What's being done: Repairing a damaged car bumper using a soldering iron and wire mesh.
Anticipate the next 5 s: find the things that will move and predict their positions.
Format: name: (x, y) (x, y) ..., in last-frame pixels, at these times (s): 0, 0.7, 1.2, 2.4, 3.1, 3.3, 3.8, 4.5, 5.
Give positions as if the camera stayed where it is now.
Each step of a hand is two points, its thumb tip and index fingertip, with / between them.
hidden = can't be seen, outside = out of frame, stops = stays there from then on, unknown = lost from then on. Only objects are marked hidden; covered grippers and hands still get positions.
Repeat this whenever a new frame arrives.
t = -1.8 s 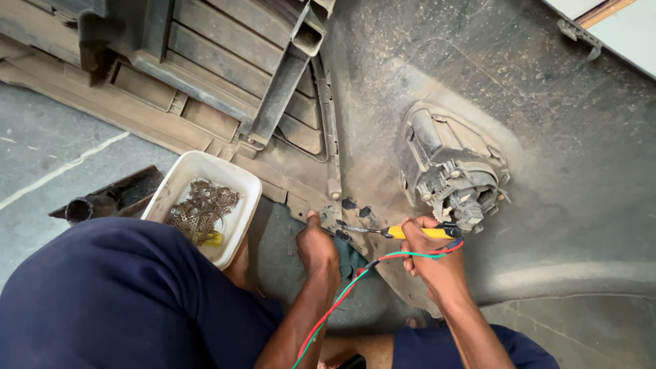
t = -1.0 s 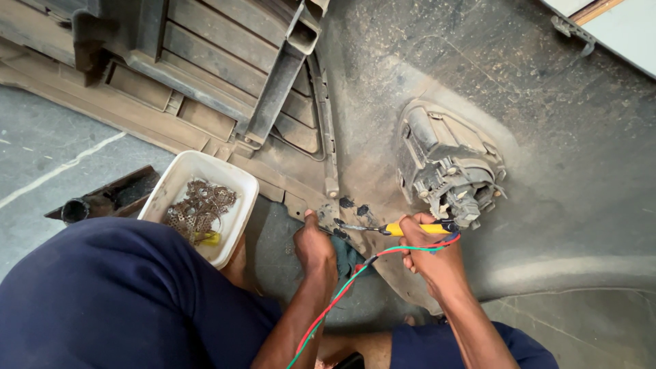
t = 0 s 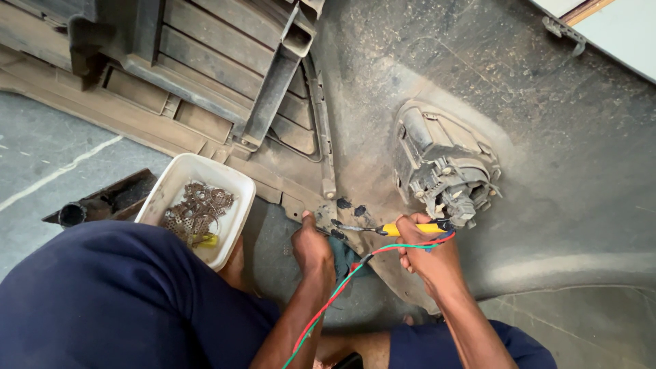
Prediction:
yellow-handled soldering iron: (394, 229) (394, 231) (397, 242) (395, 250) (393, 241) (402, 239) (400, 239) (393, 234) (387, 238)
right hand: (401, 221)/(401, 237) (402, 223)/(399, 237) (406, 232)/(398, 241) (407, 242)/(392, 250) (403, 230)/(394, 250) (412, 228)/(401, 241) (411, 228)/(398, 235) (404, 223)/(392, 235) (399, 226)/(388, 240)

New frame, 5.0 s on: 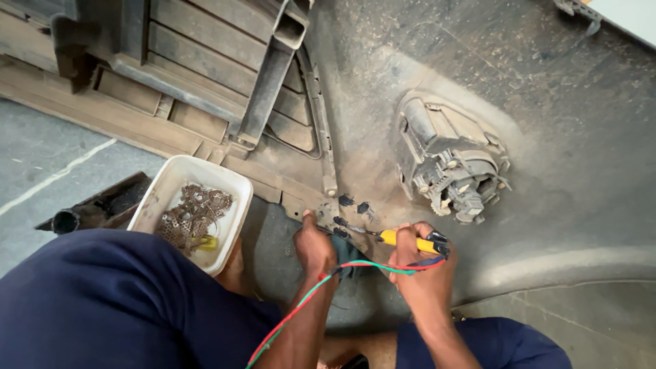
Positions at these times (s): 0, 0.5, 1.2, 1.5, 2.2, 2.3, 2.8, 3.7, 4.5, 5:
yellow-handled soldering iron: (392, 238) (391, 244) (402, 246) (399, 244) (392, 232) (395, 230) (396, 225) (398, 227) (389, 232) (390, 229)
right hand: (404, 226)/(393, 240) (407, 234)/(392, 242) (416, 234)/(400, 239) (416, 234)/(397, 238) (402, 224)/(392, 229) (404, 223)/(395, 228) (404, 219)/(395, 226) (407, 219)/(398, 227) (398, 223)/(387, 232) (401, 220)/(389, 230)

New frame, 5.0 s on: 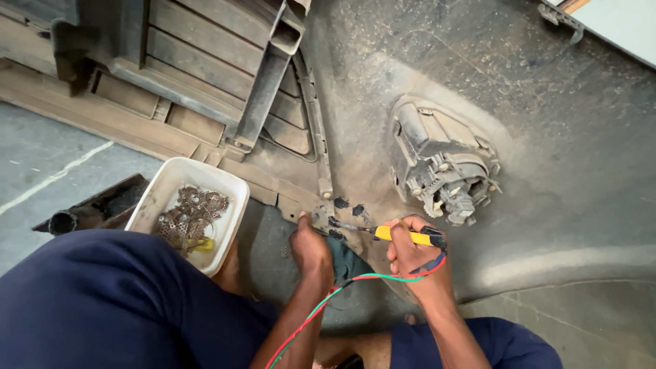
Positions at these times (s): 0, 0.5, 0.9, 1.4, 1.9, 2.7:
yellow-handled soldering iron: (385, 233) (391, 238) (397, 245) (393, 249) (391, 242) (399, 237)
left hand: (303, 212)/(316, 222) (304, 211)/(317, 220) (306, 211)/(316, 221) (306, 211)/(321, 223) (308, 210)/(320, 223) (318, 212)/(332, 226)
right hand: (396, 223)/(385, 234) (405, 229)/(390, 236) (410, 235)/(395, 241) (409, 238)/(393, 246) (409, 225)/(396, 251) (406, 226)/(401, 229)

